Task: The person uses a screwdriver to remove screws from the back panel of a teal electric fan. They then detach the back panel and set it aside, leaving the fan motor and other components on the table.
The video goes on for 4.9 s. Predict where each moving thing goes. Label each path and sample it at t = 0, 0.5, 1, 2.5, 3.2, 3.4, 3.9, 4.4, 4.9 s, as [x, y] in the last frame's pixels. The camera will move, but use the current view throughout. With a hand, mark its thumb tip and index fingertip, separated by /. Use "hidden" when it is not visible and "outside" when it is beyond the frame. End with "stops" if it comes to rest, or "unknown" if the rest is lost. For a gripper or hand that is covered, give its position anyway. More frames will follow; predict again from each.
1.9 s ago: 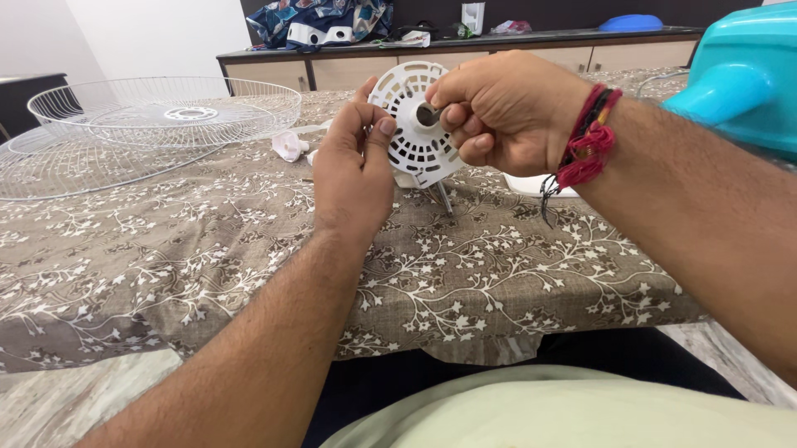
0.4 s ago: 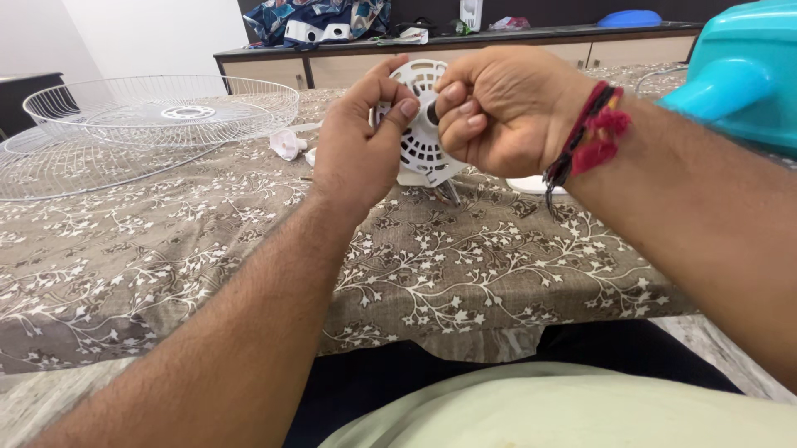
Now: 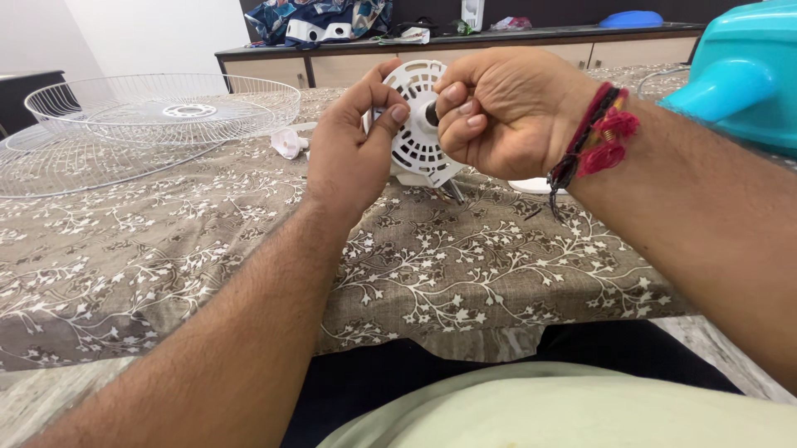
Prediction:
left hand: [404, 110]/[404, 114] [408, 114]/[408, 117] [406, 113]/[408, 119] [452, 124]/[444, 113] [431, 78]/[436, 84] [434, 78]/[437, 83] [447, 88]/[450, 87] [434, 79]/[434, 78] [441, 85]/[442, 81]
right hand: [435, 89]/[458, 87] [437, 94]/[463, 93] [432, 96]/[453, 107] [459, 85]/[463, 87] [464, 96]/[469, 91] [460, 98]/[466, 93] [449, 94]/[457, 93] [454, 103]/[459, 99] [453, 97]/[455, 92]

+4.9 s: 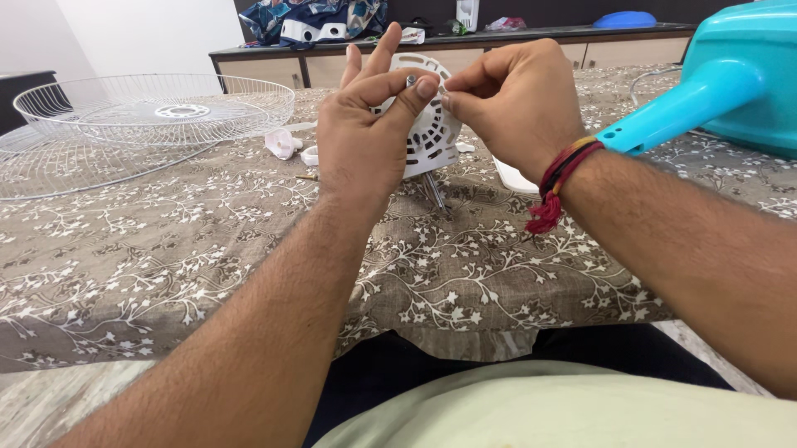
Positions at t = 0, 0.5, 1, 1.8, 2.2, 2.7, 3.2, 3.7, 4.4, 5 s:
left hand: [436, 85]/[436, 81] [434, 82]/[435, 78] [437, 83]/[436, 76] [446, 95]/[441, 85] [444, 96]/[440, 89] [438, 84]/[433, 74] [442, 87]/[451, 86] [448, 94]/[456, 90] [435, 81]/[441, 80] [428, 84]/[436, 83]
right hand: [448, 98]/[449, 93] [452, 99]/[453, 86] [440, 103]/[439, 83] [446, 106]/[450, 97] [443, 106]/[456, 100] [435, 98]/[441, 84] [434, 92]/[452, 85] [440, 99]/[461, 89] [453, 88]/[457, 92] [459, 113]/[469, 86]

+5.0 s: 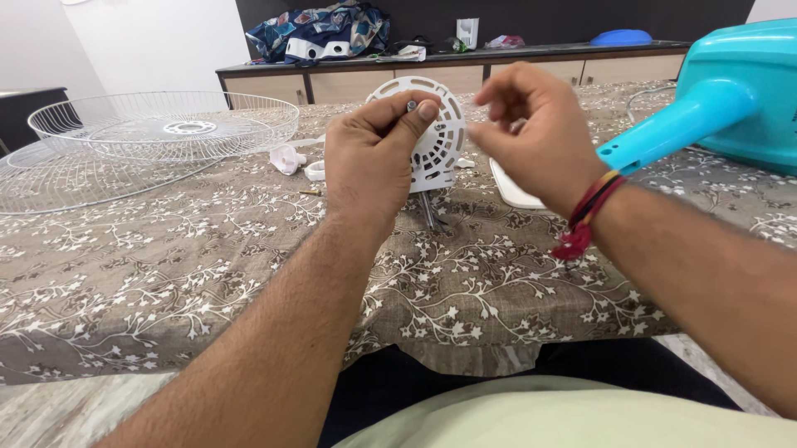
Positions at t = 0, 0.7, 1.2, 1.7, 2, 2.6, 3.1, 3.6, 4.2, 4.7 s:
white fan motor housing: [417, 133] [406, 124] [409, 124] [415, 121] [421, 122] [436, 132] [438, 119] [449, 118] [424, 129] [416, 129]
white plastic tray: [526, 187] [526, 187] [526, 187] [526, 187] [526, 187] [526, 187] [526, 187] [526, 187] [526, 187] [542, 184]
left hand: [428, 105]/[436, 103] [406, 81]/[410, 83] [409, 82]/[415, 83] [415, 83]/[419, 84] [426, 91]/[428, 86] [421, 97]/[416, 94] [340, 189]/[333, 189] [375, 208]/[349, 182] [440, 136]/[436, 102] [415, 126]/[416, 116]
right hand: [459, 131]/[469, 105] [505, 202]/[522, 184] [635, 120]/[656, 117] [635, 112]/[630, 118] [534, 124]/[541, 111] [442, 119]/[447, 114] [457, 88]/[457, 83] [478, 71]/[474, 72] [439, 121]/[443, 114] [500, 179]/[563, 143]

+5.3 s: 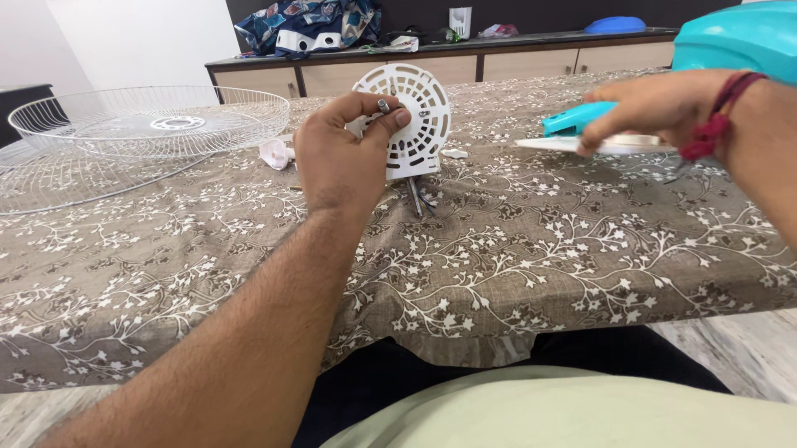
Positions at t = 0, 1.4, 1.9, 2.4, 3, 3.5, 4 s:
teal fan base: [722, 65] [722, 65] [722, 65] [704, 83] [719, 69] [626, 80] [626, 80]
white plastic tray: [593, 144] [546, 172] stops
right hand: [582, 150]/[580, 120] [578, 179]/[579, 166] [550, 176]/[553, 158] [642, 70]/[647, 87] [638, 37]/[639, 60] [540, 110]/[549, 112] [542, 171]/[562, 125]

